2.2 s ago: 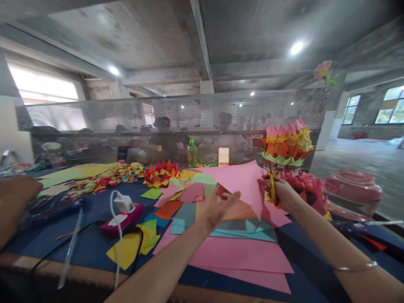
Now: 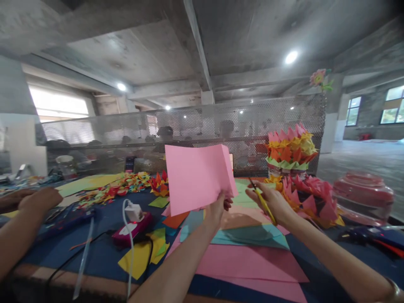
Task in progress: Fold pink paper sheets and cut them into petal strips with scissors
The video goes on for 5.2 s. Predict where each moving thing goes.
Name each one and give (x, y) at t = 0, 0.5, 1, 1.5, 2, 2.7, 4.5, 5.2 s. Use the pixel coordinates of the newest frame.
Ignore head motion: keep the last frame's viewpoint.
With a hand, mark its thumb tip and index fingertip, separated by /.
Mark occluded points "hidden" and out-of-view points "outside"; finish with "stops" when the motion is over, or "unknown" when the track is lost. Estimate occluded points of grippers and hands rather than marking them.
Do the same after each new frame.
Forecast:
pink paper sheet: (198, 178) (187, 177) (187, 177) (199, 176) (210, 177) (192, 165) (207, 165) (226, 168)
scissors with yellow and red handles: (261, 199) (251, 210) (249, 211) (250, 210) (248, 212) (247, 206) (260, 201) (266, 199)
left hand: (226, 189)/(229, 199) (221, 183)/(224, 192) (220, 182)/(219, 188) (229, 187)/(227, 189) (231, 188)/(234, 189) (228, 187)/(223, 179) (235, 192)/(233, 187) (230, 193)/(233, 190)
right hand: (248, 194)/(250, 192) (240, 203)/(236, 214) (241, 203)/(235, 214) (240, 201)/(235, 210) (243, 199)/(247, 224) (241, 199)/(242, 207) (247, 196)/(253, 192) (252, 189)/(256, 190)

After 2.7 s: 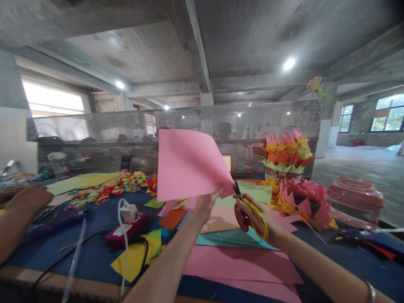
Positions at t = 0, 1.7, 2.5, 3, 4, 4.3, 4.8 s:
pink paper sheet: (191, 166) (206, 166) (224, 169) (224, 186) (227, 198) (229, 202) (222, 197)
scissors with yellow and red handles: (245, 208) (258, 203) (263, 201) (264, 197) (256, 207) stops
left hand: (226, 188)/(221, 180) (233, 194)/(231, 188) (228, 194)/(231, 192) (172, 168)/(199, 164) (225, 194)/(223, 189) (232, 194)/(232, 193) (225, 193)/(223, 190)
right hand: (239, 200)/(240, 209) (244, 197)/(250, 194) (250, 191)/(254, 192) (248, 195)/(255, 197) (241, 205)/(242, 198) (238, 206)/(241, 201) (239, 200)/(238, 199)

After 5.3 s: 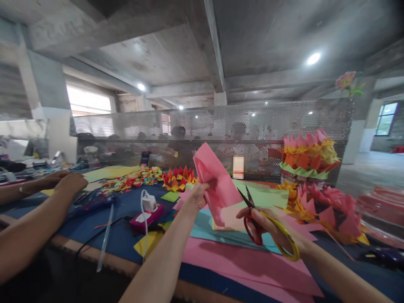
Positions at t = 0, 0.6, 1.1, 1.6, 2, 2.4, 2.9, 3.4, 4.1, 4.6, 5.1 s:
pink paper sheet: (222, 187) (210, 178) (209, 176) (209, 175) (216, 178) (223, 181) (226, 181) (226, 182) (228, 185) (230, 185) (231, 187)
right hand: (252, 211)/(240, 219) (248, 214)/(240, 224) (247, 217)/(238, 227) (247, 217)/(240, 229) (251, 210)/(246, 212) (251, 210)/(245, 199) (254, 207)/(247, 198) (254, 208)/(249, 200) (253, 210)/(250, 195) (255, 206)/(250, 197) (252, 211)/(253, 195)

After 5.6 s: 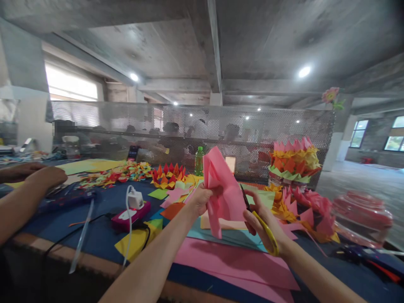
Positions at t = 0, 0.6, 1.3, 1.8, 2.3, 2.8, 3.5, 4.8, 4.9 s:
pink paper sheet: (223, 189) (216, 183) (215, 185) (212, 184) (216, 187) (220, 191) (223, 192) (226, 196) (225, 196)
scissors with yellow and red handles: (254, 216) (246, 207) (251, 217) (245, 212) (244, 215) (247, 213) (249, 212) (252, 214) (252, 214)
left hand: (225, 193)/(221, 188) (218, 187)/(215, 182) (216, 185)/(213, 182) (213, 183)/(211, 180) unknown
right hand: (241, 210)/(242, 194) (238, 207)/(248, 199) (243, 203)/(240, 220) (242, 204)/(242, 219) (244, 204)/(236, 223) (248, 201)/(243, 226) (249, 207)/(249, 231) (252, 207)/(248, 231) (252, 207)/(251, 236)

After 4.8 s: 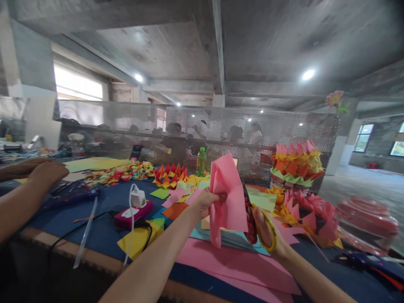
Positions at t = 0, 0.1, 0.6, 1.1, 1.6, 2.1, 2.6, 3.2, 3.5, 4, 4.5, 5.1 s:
pink paper sheet: (227, 197) (227, 197) (226, 197) (229, 201) (229, 201) (232, 205) (232, 205) (232, 208) (233, 209) (234, 209) (234, 212) (236, 212)
scissors with yellow and red handles: (254, 215) (254, 215) (253, 215) (256, 214) (256, 212) (259, 212) (259, 212) (260, 210) (261, 209) (262, 208) (263, 207) (265, 206)
left hand: (229, 199)/(226, 193) (229, 198)/(226, 193) (229, 198)/(226, 192) (232, 203)/(229, 197) (231, 202)/(228, 196) (235, 204)/(233, 200) (235, 204)/(233, 198) (236, 206)/(236, 200) (237, 208)/(237, 201) (237, 207)/(237, 202) (238, 209)/(238, 204) (240, 211)/(239, 205)
right hand: (254, 209)/(249, 233) (254, 209)/(252, 237) (253, 208)/(250, 231) (255, 206)/(251, 227) (254, 207)/(257, 232) (258, 203)/(251, 223) (256, 203)/(257, 228) (259, 202)/(253, 220) (261, 200)/(254, 219) (259, 199)/(262, 223) (263, 199)/(255, 220) (262, 199)/(263, 221)

